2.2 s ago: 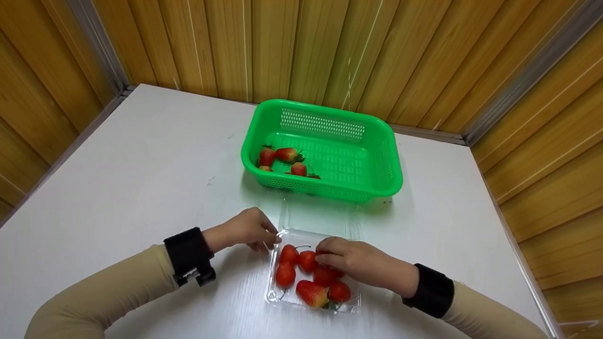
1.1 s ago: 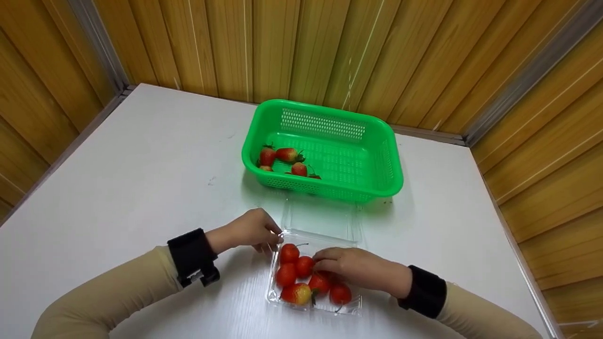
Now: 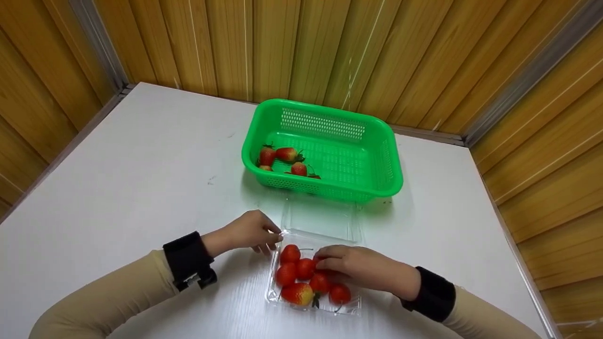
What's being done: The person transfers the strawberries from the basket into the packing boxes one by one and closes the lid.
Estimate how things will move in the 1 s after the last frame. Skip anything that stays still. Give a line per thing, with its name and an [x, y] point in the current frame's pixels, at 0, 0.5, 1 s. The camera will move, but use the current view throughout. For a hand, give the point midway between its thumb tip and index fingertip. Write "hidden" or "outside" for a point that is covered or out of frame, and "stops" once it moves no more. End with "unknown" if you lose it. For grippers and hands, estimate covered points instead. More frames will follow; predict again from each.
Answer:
left hand: [285, 243] [274, 217] unknown

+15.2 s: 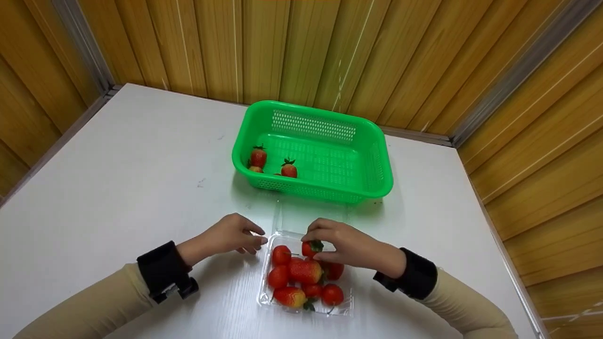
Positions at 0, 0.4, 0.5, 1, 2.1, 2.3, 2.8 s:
small red strawberry with green leaves: [312, 248] [310, 250] [309, 251] [306, 255] [299, 264] stops
right hand: [313, 255] [311, 257] [311, 258] [310, 260] [309, 266] stops

